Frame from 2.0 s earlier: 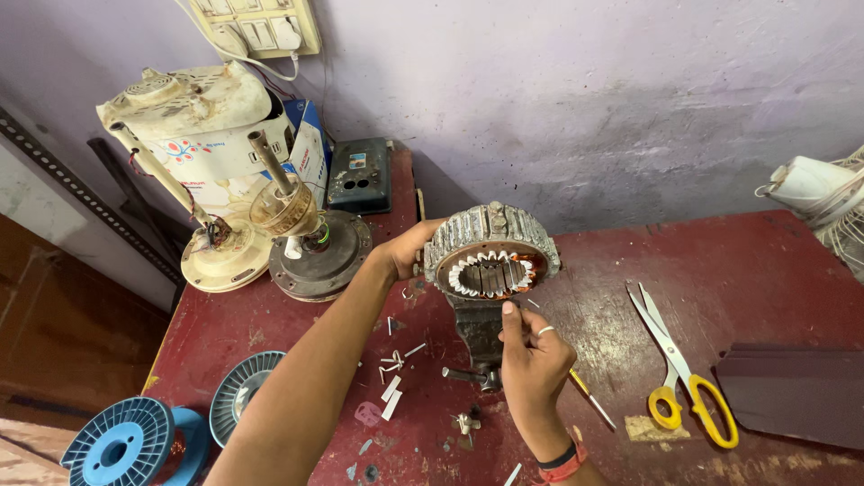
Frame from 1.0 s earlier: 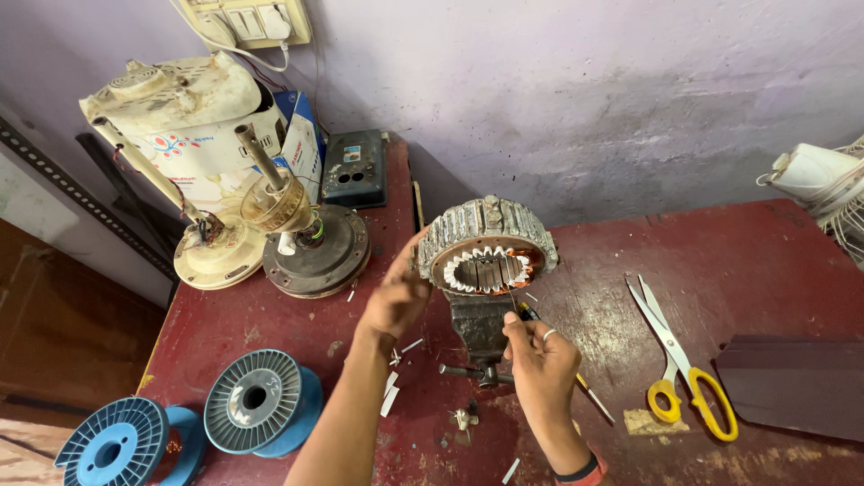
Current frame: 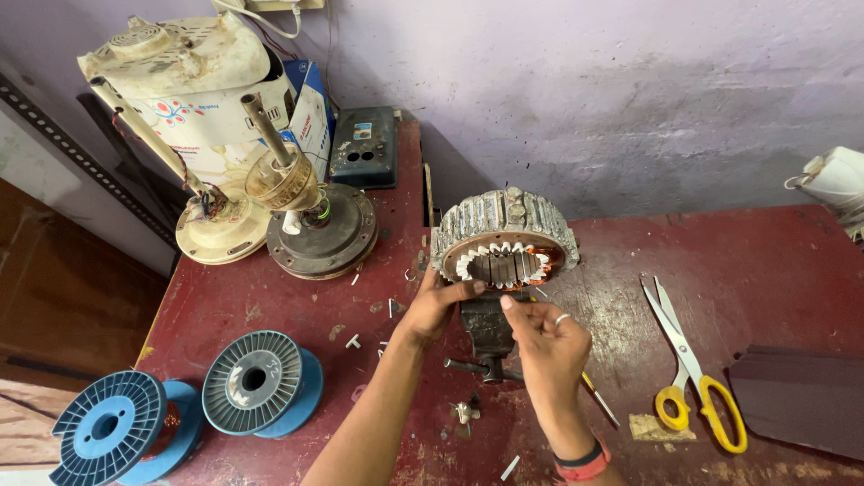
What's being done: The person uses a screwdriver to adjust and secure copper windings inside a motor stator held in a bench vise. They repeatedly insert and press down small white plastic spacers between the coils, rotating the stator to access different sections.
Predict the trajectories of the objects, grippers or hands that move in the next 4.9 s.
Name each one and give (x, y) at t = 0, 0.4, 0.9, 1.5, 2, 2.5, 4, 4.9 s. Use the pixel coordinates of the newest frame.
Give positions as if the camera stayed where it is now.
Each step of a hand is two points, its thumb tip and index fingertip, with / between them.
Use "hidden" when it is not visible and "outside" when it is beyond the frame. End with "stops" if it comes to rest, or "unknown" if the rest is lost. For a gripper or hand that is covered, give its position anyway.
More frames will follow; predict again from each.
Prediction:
left hand: (479, 286)/(466, 250) (486, 295)/(478, 249) (501, 291)/(491, 250) (499, 294)/(490, 252) (501, 293)/(493, 252) (504, 296)/(496, 256) (496, 292)/(489, 251) (497, 296)/(497, 253)
right hand: (511, 307)/(516, 314) (507, 292)/(507, 299) (513, 296)/(510, 301) (515, 294)/(516, 296) (511, 300)/(514, 300) (517, 291)/(519, 291) (515, 293)/(515, 310) (558, 279)/(585, 233)

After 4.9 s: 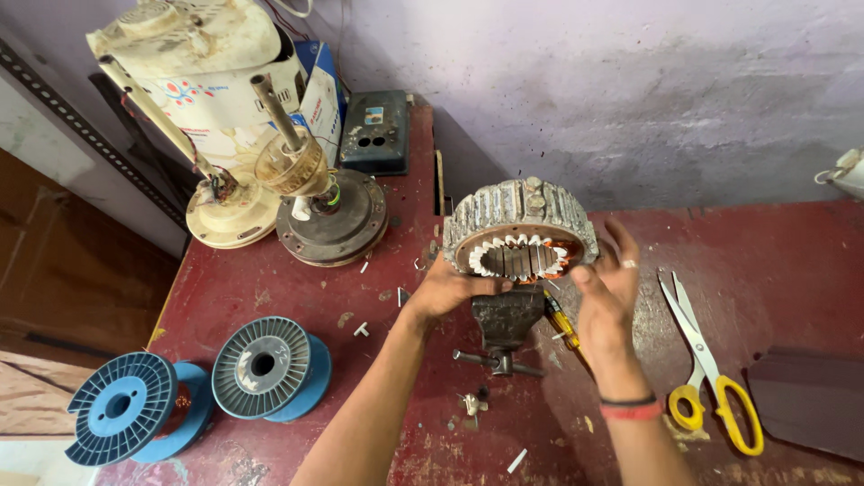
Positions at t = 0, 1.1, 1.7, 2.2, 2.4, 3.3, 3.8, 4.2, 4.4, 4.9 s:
left hand: (507, 289)/(508, 245) (506, 287)/(504, 244) (510, 345)/(466, 302) (520, 351)/(503, 339) (526, 348)/(504, 323) (531, 343)/(498, 315) (455, 394)/(435, 413) (427, 376)/(398, 364) (496, 305)/(432, 256) (516, 286)/(498, 243)
right hand: (573, 274)/(603, 226) (520, 286)/(524, 244) (520, 287)/(525, 241) (530, 278)/(528, 241) (524, 283)/(528, 239) (527, 289)/(527, 243) (526, 290)/(529, 245) (531, 289)/(531, 246) (541, 283)/(537, 242) (533, 289)/(532, 243)

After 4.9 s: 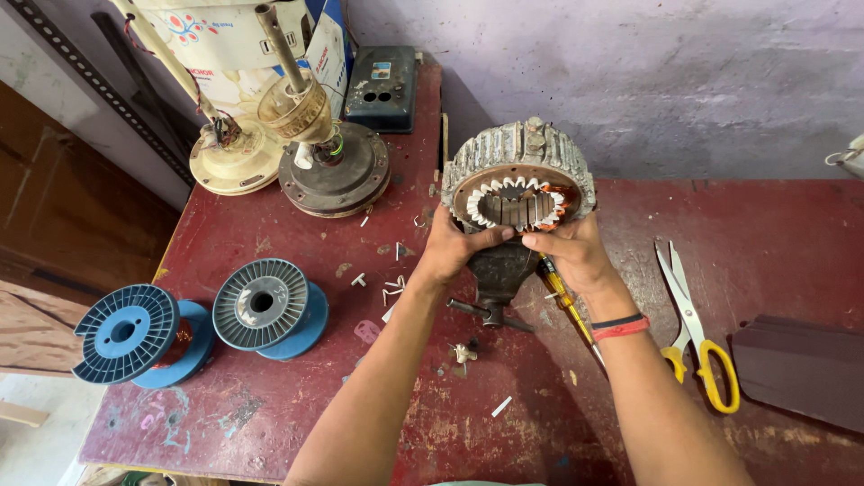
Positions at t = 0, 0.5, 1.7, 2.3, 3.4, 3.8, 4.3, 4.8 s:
yellow-handled screwdriver: (566, 301) (562, 304) (576, 287) (561, 203) (557, 192) (549, 218) (571, 210) (580, 230)
left hand: (509, 236)/(496, 193) (489, 235)/(482, 183) (493, 234)/(485, 186) (493, 232)/(489, 187) (495, 232)/(490, 187) (496, 230)/(492, 189) (505, 235)/(499, 193) (504, 234)/(499, 194)
right hand: (527, 238)/(529, 194) (556, 329)/(571, 310) (528, 257)/(541, 250) (525, 220)/(528, 212) (523, 214)/(526, 206) (517, 228)/(518, 225) (532, 227)/(529, 225) (540, 237)/(542, 227)

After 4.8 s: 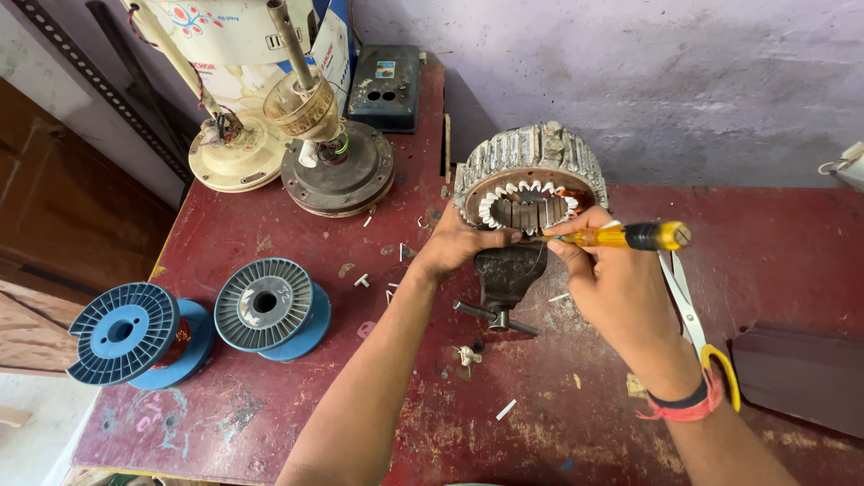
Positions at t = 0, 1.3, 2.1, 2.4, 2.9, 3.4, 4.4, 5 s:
yellow-handled screwdriver: (603, 238) (662, 276) (606, 344) stops
thin copper wire strand: (535, 259) (535, 259) (535, 257) (534, 270) (521, 293) (495, 319) (543, 278) hidden
left hand: (518, 239)/(512, 199) (486, 244)/(444, 196) (544, 293)/(523, 266) (544, 310)/(529, 286) (519, 331)/(515, 328) (424, 452)/(427, 448) (519, 242)/(509, 193) (516, 249)/(514, 201)
right hand: (558, 243)/(561, 234) (628, 298)/(634, 302) (581, 231)/(581, 199) (537, 242)/(547, 217) (534, 243)/(536, 198) (532, 245)/(536, 201) (536, 243)/(538, 203) (545, 246)/(547, 212)

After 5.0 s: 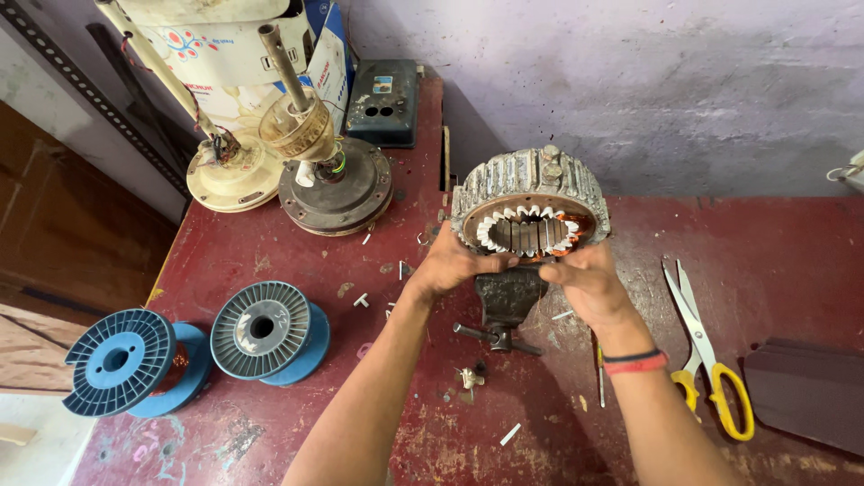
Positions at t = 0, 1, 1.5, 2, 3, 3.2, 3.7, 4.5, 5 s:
thin copper wire strand: hidden (521, 340) (535, 292) (532, 303) (531, 271) (513, 329) (532, 268) (513, 342) (505, 343)
left hand: (515, 268)/(512, 218) (512, 268)/(514, 223) (510, 266)/(509, 224) (512, 265)/(512, 222) (511, 265)/(512, 217) (512, 261)/(513, 214) (513, 263)/(514, 220) (478, 254)/(453, 199) (478, 350)/(517, 333)
right hand: (543, 266)/(546, 230) (504, 431)/(509, 425) (540, 315)/(539, 319) (539, 349)/(538, 343) (534, 279)/(538, 279) (490, 398)/(494, 402) (533, 280)/(550, 267) (497, 471)/(502, 472) (505, 470)/(512, 465)

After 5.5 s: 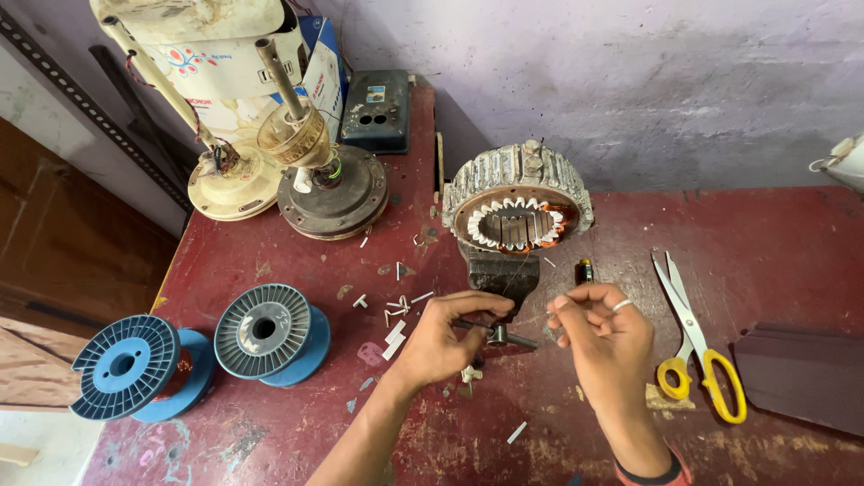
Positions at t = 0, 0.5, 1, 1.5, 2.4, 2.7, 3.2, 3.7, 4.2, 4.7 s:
thin copper wire strand: (528, 319) (522, 282) (514, 285) (524, 253) (517, 256) (519, 254) (535, 226) (533, 223) (517, 216) (520, 227)
left hand: (471, 334)/(506, 307) (503, 304)/(518, 273) (487, 275)/(488, 263) (509, 260)/(506, 255) (508, 275)/(507, 271) (504, 258)/(501, 258) (435, 234)/(440, 235) (430, 144)/(488, 188) (452, 139)/(495, 193) (459, 145)/(489, 177)
right hand: (563, 303)/(565, 300) (529, 290)/(535, 272) (546, 253)/(552, 248) (543, 249)/(558, 233) (534, 247)/(540, 243) (537, 259)/(541, 247) (535, 242)/(542, 246) (529, 231)/(536, 242) (519, 222)/(526, 226) (517, 237)/(527, 228)

